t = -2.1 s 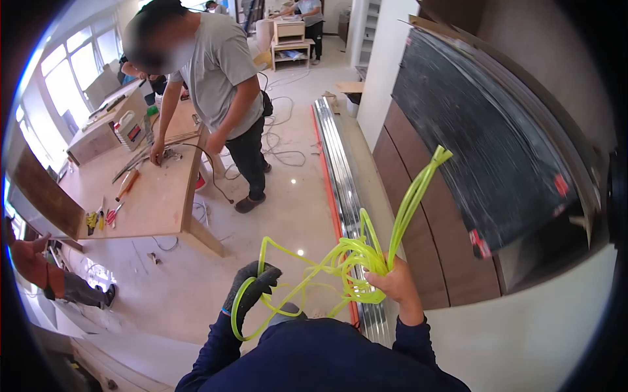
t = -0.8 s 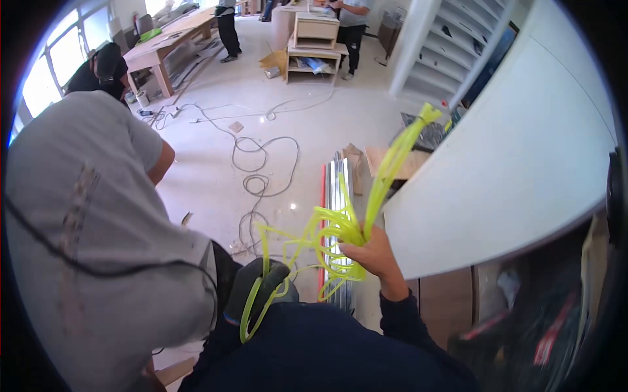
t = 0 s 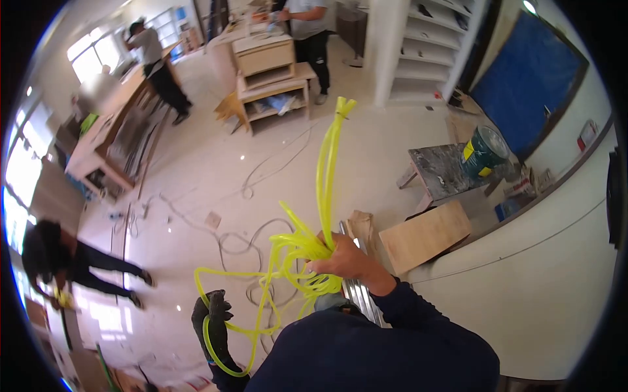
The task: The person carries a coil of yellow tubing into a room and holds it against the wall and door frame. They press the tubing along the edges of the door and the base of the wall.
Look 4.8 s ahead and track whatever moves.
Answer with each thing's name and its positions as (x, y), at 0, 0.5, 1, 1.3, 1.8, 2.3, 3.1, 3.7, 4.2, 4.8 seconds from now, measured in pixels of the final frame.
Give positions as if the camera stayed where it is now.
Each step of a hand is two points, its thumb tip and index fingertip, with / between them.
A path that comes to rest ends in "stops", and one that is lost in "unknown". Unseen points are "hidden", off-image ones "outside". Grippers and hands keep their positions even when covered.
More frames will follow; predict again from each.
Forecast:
coil of yellow tubing: (302, 260) (343, 101) (400, 60) (426, 60) (455, 58) (482, 60) (504, 66) (502, 57) (488, 44) (470, 34)
left hand: (217, 295)/(220, 295) (280, 106)/(279, 111) (357, 46)/(357, 50) (400, 44)/(400, 48) (432, 46)/(431, 49) (471, 53)/(472, 56) (492, 57)/(492, 60) (493, 49)/(493, 51) (479, 36)/(478, 37) (464, 30)/(463, 31)
right hand: (312, 265)/(312, 250) (348, 99)/(350, 97) (403, 60)/(407, 62) (428, 61)/(431, 63) (458, 60)/(460, 62) (485, 63)/(488, 65) (508, 70)/(509, 71) (507, 61)/(508, 62) (490, 48)/(490, 48) (472, 35)/(470, 35)

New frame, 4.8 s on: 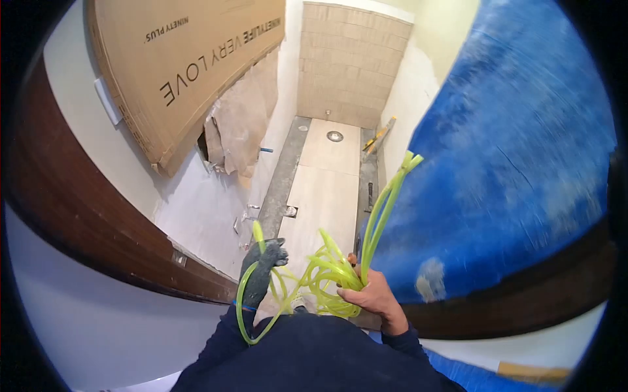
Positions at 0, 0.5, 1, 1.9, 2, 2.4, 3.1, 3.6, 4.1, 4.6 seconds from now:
coil of yellow tubing: (332, 274) (335, 170) (363, 117) (388, 125) (386, 131) (379, 145) (347, 160) (332, 144) (300, 159) (293, 203)
left hand: (274, 246)/(280, 243) (291, 175)/(294, 175) (334, 108)/(334, 112) (374, 126)/(372, 129) (367, 133)/(364, 135) (365, 140)/(364, 139) (372, 156)/(373, 157) (364, 161)/(363, 165) (346, 187)/(348, 198) (449, 64)/(454, 63)
right hand: (342, 290)/(347, 277) (342, 172)/(346, 170) (365, 117)/(366, 119) (386, 113)/(390, 117) (385, 111)/(390, 115) (374, 115)/(379, 121) (349, 123)/(351, 133) (336, 119)/(331, 122) (292, 148)/(286, 152) (289, 195)/(286, 200)

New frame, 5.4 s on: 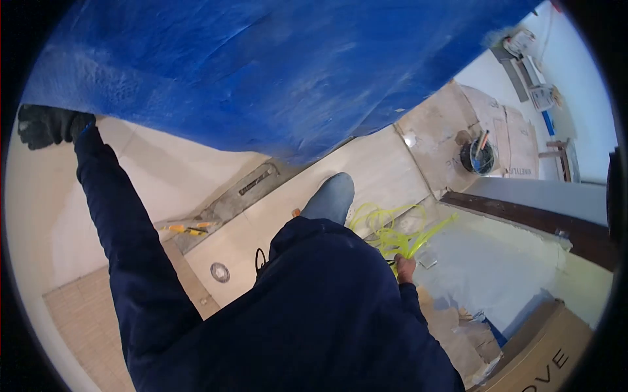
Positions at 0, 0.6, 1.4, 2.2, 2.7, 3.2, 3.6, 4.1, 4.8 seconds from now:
coil of yellow tubing: (392, 237) (389, 221) (385, 250) (296, 338) (310, 347) (357, 314) (385, 312) (410, 306) (419, 294)
brown wooden door with blue sheet on one side: (255, 69) (265, 78) (291, 39) (323, 32) (572, 111) (549, 122) (532, 94) (555, 77) (544, 75)
left hand: (60, 86)/(61, 78) (69, 92)/(69, 84) (140, 96)/(133, 74) (260, 270)/(266, 227) (416, 356)/(445, 371) (502, 313)/(517, 311) (538, 261)/(541, 258) (552, 249)/(553, 245) (553, 247)/(554, 244)
right hand: (397, 258)/(400, 255) (398, 234)/(399, 232) (376, 273)/(383, 270) (287, 349)/(299, 345) (296, 355)/(310, 353) (335, 333)/(343, 331) (365, 327)/(373, 325) (385, 319)/(391, 318) (398, 311)/(403, 308)

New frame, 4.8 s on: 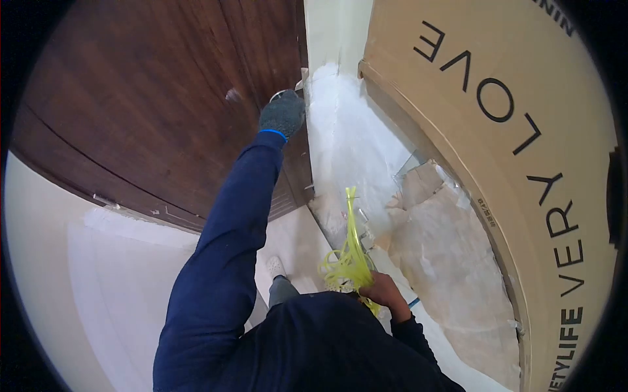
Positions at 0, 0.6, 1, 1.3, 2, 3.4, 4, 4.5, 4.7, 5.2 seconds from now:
coil of yellow tubing: (349, 267) (357, 267) (345, 254) (346, 247) (356, 264) (360, 274) (358, 280) (321, 274) (271, 279) (334, 298)
brown wooden door with blue sheet on one side: (172, 103) (175, 104) (174, 106) (175, 102) (174, 126) (173, 113) (163, 81) (193, 174) stops
left hand: (299, 111)/(298, 108) (299, 112)/(299, 110) (302, 112)/(301, 108) (305, 107)/(302, 101) (296, 100)/(281, 100) (295, 96)/(293, 99) (286, 115)/(296, 131) (264, 287)/(270, 289) (235, 281)/(243, 276) (223, 302)/(227, 305)
right hand: (361, 290)/(365, 279) (367, 286)/(371, 276) (356, 276)/(360, 266) (357, 268)/(359, 257) (366, 284)/(369, 275) (369, 298)/(374, 288) (363, 305)/(368, 292) (328, 294)/(326, 277) (284, 296)/(280, 277) (353, 307)/(358, 302)

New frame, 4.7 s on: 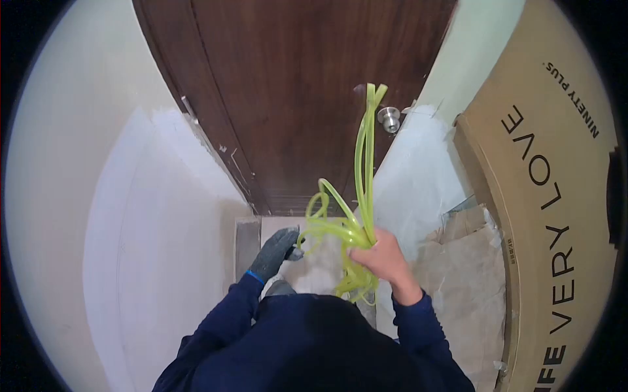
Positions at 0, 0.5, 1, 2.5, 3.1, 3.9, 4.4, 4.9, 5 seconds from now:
coil of yellow tubing: (348, 233) (372, 282) (394, 323) (445, 389) (259, 230) (241, 236) (256, 218) (267, 220) (267, 220)
left hand: (290, 233)/(296, 234) (245, 256)/(246, 261) (236, 258)/(240, 250) (292, 303)/(296, 300) (231, 281)/(232, 272) (233, 211)/(232, 192) (259, 180)/(265, 175) (277, 190)/(282, 189) (273, 195)/(277, 187)
right hand: (353, 251)/(354, 236) (387, 293)/(392, 291) (415, 344)/(421, 344) unknown

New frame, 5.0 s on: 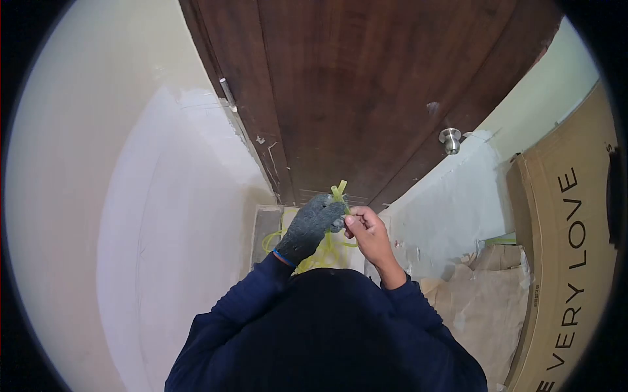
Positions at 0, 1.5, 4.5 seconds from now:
coil of yellow tubing: (326, 245) (352, 248) hidden
left hand: (337, 219)/(341, 210) (350, 227)/(351, 218) unknown
right hand: (347, 219)/(347, 215) (355, 223)/(361, 228) unknown

